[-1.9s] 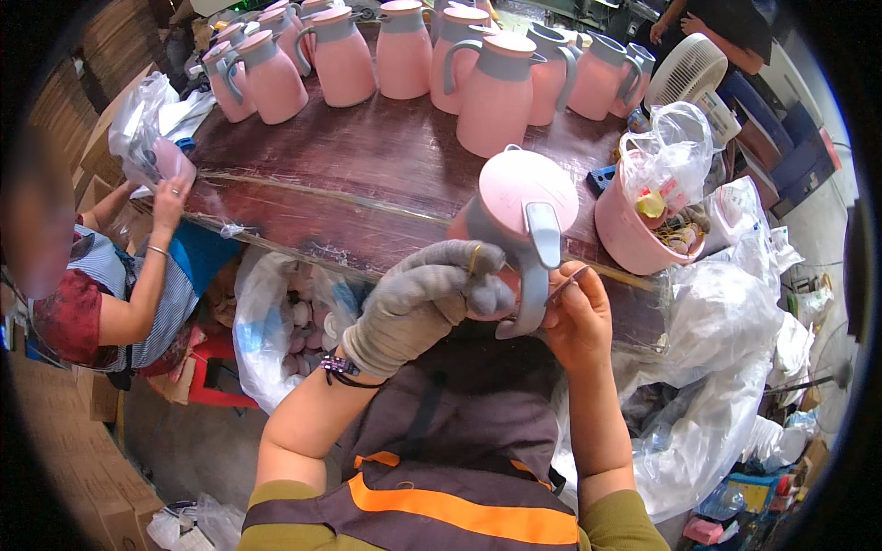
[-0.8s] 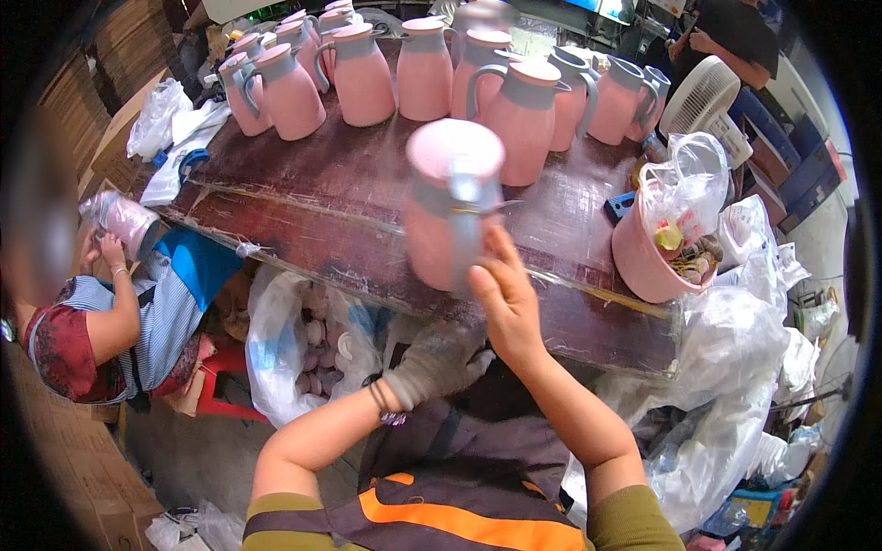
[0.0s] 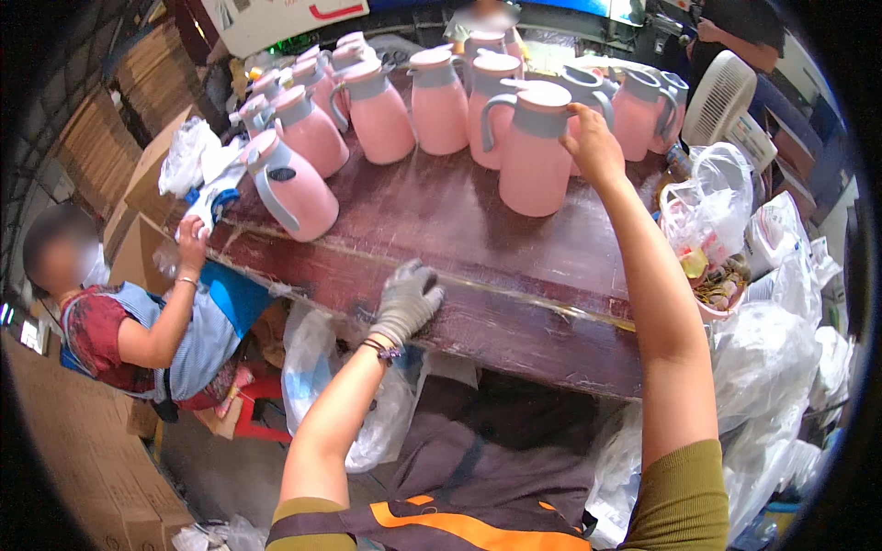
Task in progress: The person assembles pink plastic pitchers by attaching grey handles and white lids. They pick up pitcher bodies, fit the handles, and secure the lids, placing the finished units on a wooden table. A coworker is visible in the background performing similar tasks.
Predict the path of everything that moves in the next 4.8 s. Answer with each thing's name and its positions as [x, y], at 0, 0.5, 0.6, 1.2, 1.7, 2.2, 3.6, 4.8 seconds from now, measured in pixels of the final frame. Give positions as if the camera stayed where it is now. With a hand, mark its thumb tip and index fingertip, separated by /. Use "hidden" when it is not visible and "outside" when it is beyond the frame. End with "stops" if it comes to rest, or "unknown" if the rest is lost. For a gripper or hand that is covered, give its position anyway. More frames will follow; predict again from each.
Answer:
pink pitcher with grey handle: [536, 152] [568, 301] [570, 397] [589, 416] [564, 419] [562, 450] [544, 446] [539, 446]
round grey pitcher base cap: hidden hidden hidden hidden [669, 462] [634, 424] [592, 420] [585, 436]
left hand: [438, 288]/[430, 275] [472, 270]/[462, 220] [525, 307]/[541, 255] [530, 391]/[524, 385] [509, 419]/[495, 412] [518, 452]/[505, 445] [516, 503]/[524, 486] [493, 479]/[499, 460]
right hand: [566, 136]/[575, 106] [643, 279]/[649, 268] [644, 328]/[638, 321] [636, 480]/[644, 470] [661, 471]/[670, 465] [623, 457]/[641, 432] [584, 446]/[589, 431] [583, 460]/[581, 439]

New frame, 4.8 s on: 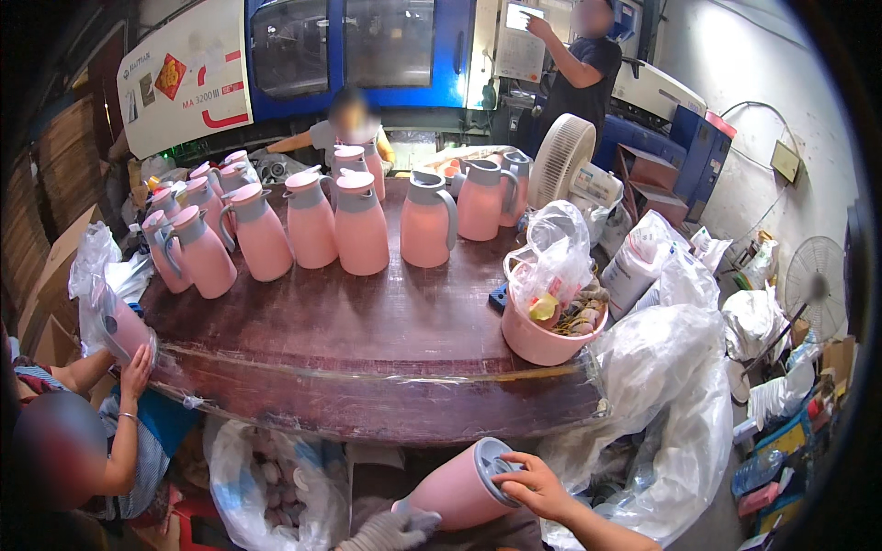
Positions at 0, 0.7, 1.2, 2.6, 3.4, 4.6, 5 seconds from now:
pink pitcher with grey handle: [459, 492] [453, 505] [426, 479] [349, 332] [441, 354] [444, 369] [444, 369]
round grey pitcher base cap: [498, 472] [490, 505] [519, 480] hidden hidden hidden hidden
dark oval tag with elastic loop: hidden hidden hidden hidden [600, 318] [746, 478] hidden
left hand: [432, 533]/[431, 516] [396, 530]/[405, 525] [363, 519]/[358, 498] [337, 349]/[328, 339] [456, 402]/[452, 391] [407, 430]/[407, 405] [424, 414]/[425, 398]
right hand: [505, 492]/[496, 477] [495, 529]/[476, 512] [498, 483]/[502, 460] unknown

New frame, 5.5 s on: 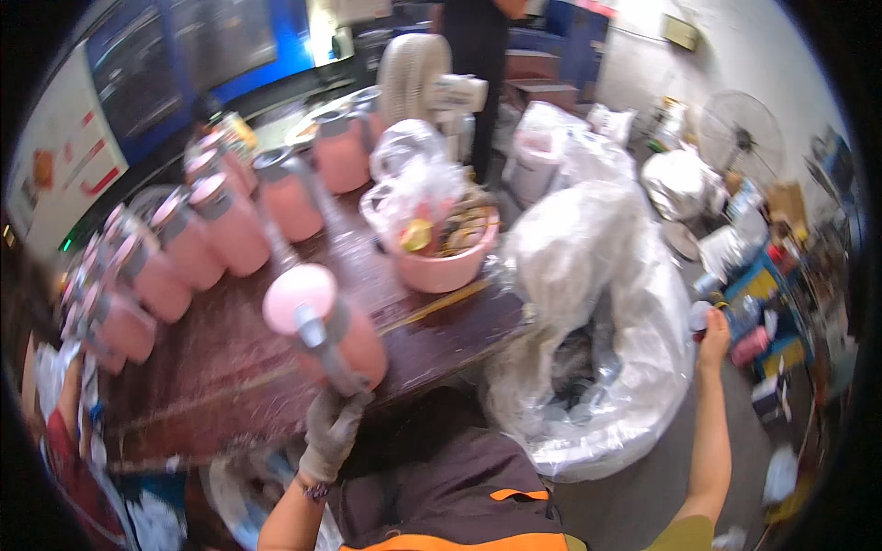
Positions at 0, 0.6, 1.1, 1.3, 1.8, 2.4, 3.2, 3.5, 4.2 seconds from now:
pink pitcher with grey handle: [328, 331] [329, 329] [313, 345] [313, 345] [313, 345] [312, 347] [242, 341] [142, 351] [142, 351]
dark oval tag with elastic loop: [700, 317] [578, 349] [361, 370] [360, 373] [336, 392] [331, 394] [250, 361] [146, 352] hidden
left hand: [359, 399]/[363, 383] [354, 387]/[346, 358] [298, 397]/[314, 386] [328, 394]/[332, 360] [350, 399]/[340, 376] [345, 400]/[342, 383] [306, 381]/[296, 378] [257, 384]/[251, 387] [227, 208]/[219, 214]
right hand: [710, 312]/[706, 308] [381, 374]/[380, 366] [405, 356]/[375, 348] [386, 361]/[375, 360] [379, 388]/[377, 367] [381, 371]/[381, 357] [378, 344]/[379, 356] [417, 335]/[420, 334] [416, 347]/[419, 347]

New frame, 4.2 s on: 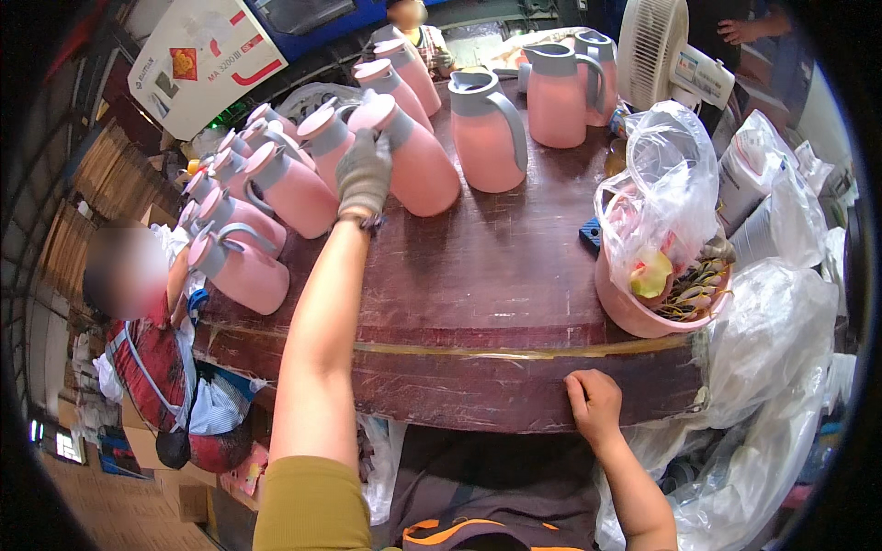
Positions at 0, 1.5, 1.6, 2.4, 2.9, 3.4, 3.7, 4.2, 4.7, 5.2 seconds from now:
pink pitcher with grey handle: [411, 160] [553, 478] [561, 480] [553, 490] [521, 490] [546, 484] [519, 469] [521, 454] [518, 522] [545, 519]
round grey pitcher base cap: hidden [689, 460] [693, 465] [603, 476] [572, 468] [588, 482] [559, 453] [549, 440] [550, 540] [586, 528]
left hand: [384, 136]/[373, 141] [506, 504]/[496, 496] [511, 502]/[503, 498] [515, 539]/[517, 520] [349, 398]/[337, 374] [509, 531]/[514, 518] [476, 497]/[475, 491] [468, 486]/[466, 482] [469, 513]/[470, 507] [503, 530]/[502, 514]
right hand: [571, 381]/[573, 382] [685, 473]/[695, 470] [684, 485]/[694, 480] [590, 502]/[598, 485] [571, 498]/[573, 482] [564, 506]/[579, 484] unknown

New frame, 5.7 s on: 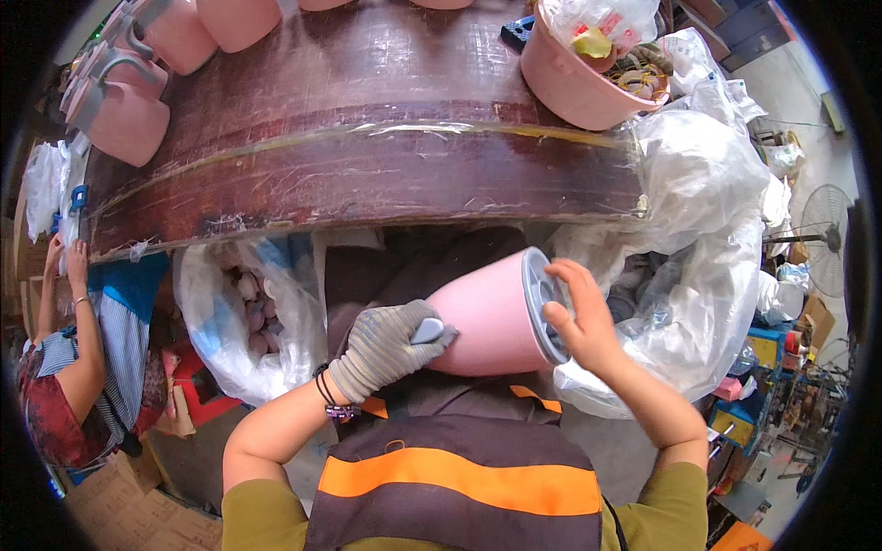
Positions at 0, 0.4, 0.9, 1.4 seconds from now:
pink pitcher with grey handle: [489, 320] [484, 328] [487, 329] [423, 50]
round grey pitcher base cap: [547, 306] [540, 323] [575, 335] hidden
left hand: [451, 337]/[433, 325] [438, 334]/[426, 318] [396, 348]/[407, 332] [427, 102]/[433, 99]
right hand: [550, 307]/[553, 269] [540, 353]/[550, 290] [563, 357]/[569, 312] [661, 92]/[658, 84]

